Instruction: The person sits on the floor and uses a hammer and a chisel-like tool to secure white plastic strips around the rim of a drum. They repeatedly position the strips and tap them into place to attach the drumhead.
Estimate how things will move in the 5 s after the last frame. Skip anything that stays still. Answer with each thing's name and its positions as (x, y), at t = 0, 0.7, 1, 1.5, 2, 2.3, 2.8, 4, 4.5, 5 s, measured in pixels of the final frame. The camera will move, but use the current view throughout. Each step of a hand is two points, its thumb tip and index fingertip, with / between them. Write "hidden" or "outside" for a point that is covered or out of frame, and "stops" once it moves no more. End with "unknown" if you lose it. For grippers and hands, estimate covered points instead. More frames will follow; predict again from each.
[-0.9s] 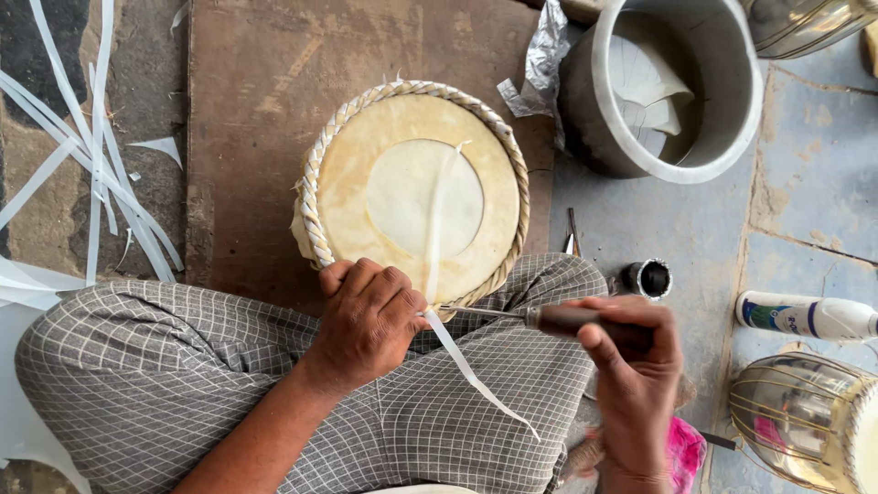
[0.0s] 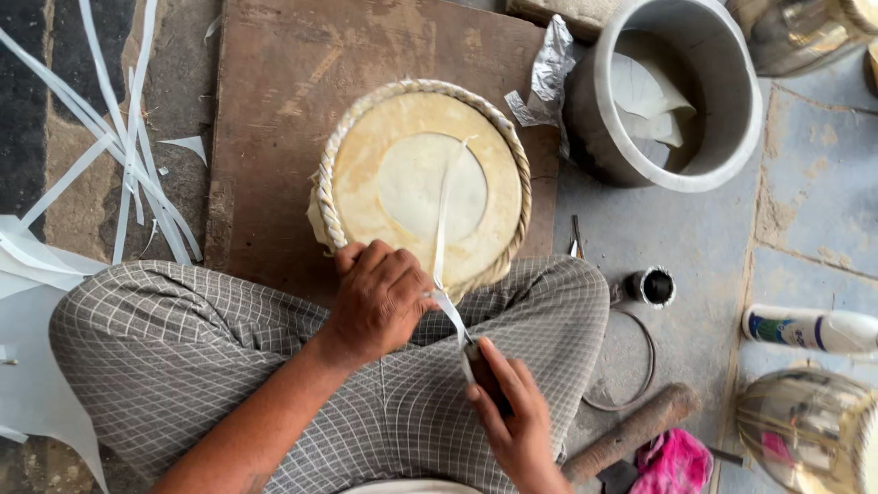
wooden-handled awl: (480, 368) (482, 383) (482, 383) (482, 383) (482, 383) (482, 383) (466, 354) (470, 360) (479, 389) (489, 423)
white plastic strip: (440, 294) (438, 278) (434, 260) (456, 302) (451, 295) (456, 297) (444, 286) (450, 295) (446, 311) (450, 305)
left hand: (443, 300)/(432, 285) (434, 297)/(406, 195) (444, 280)/(416, 203) (436, 266)/(421, 221) (483, 325)/(463, 333) (491, 344)/(468, 340) (421, 252)/(401, 254) (446, 263)/(432, 262) (417, 281)/(425, 270) (418, 286)/(423, 262)
right hand: (467, 396)/(484, 346) (513, 327)/(500, 311) (447, 154)/(467, 149) (496, 318)/(485, 317) (480, 349)/(507, 291) (478, 346)/(504, 292) (443, 360)/(462, 309) (453, 358)/(451, 318) (508, 470)/(491, 448) (502, 321)/(503, 337)

